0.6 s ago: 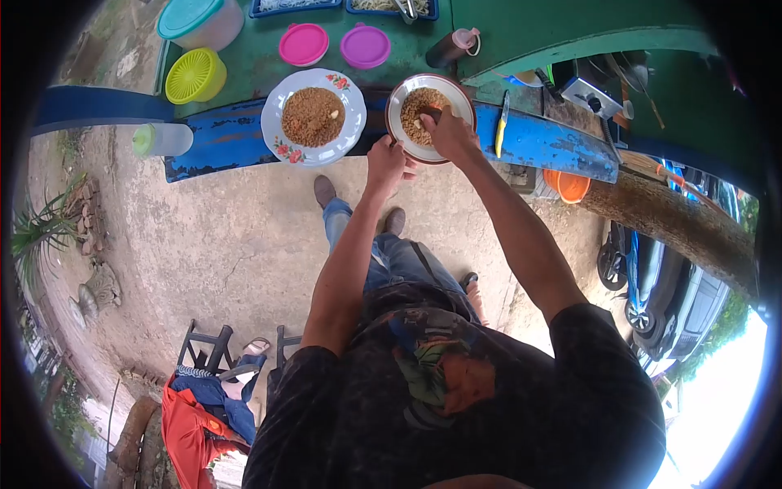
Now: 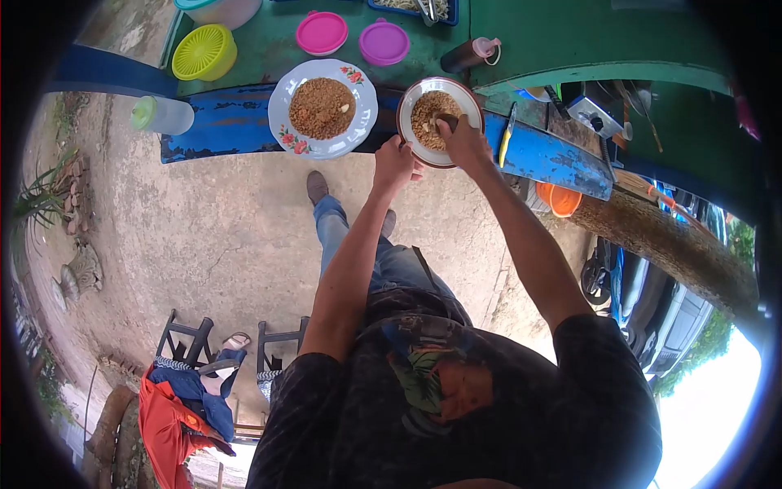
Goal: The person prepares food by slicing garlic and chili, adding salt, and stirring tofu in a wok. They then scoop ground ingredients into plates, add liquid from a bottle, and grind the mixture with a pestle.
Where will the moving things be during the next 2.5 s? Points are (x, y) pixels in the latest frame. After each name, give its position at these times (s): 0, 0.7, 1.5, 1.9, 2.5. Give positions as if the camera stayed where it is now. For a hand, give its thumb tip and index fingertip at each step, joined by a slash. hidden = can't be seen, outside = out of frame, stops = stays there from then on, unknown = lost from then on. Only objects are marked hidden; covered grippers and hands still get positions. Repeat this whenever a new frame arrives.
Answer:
right hand: (442, 117)/(461, 125) (436, 114)/(457, 116) (432, 122)/(454, 125) (432, 116)/(455, 117) (424, 133)/(448, 136)

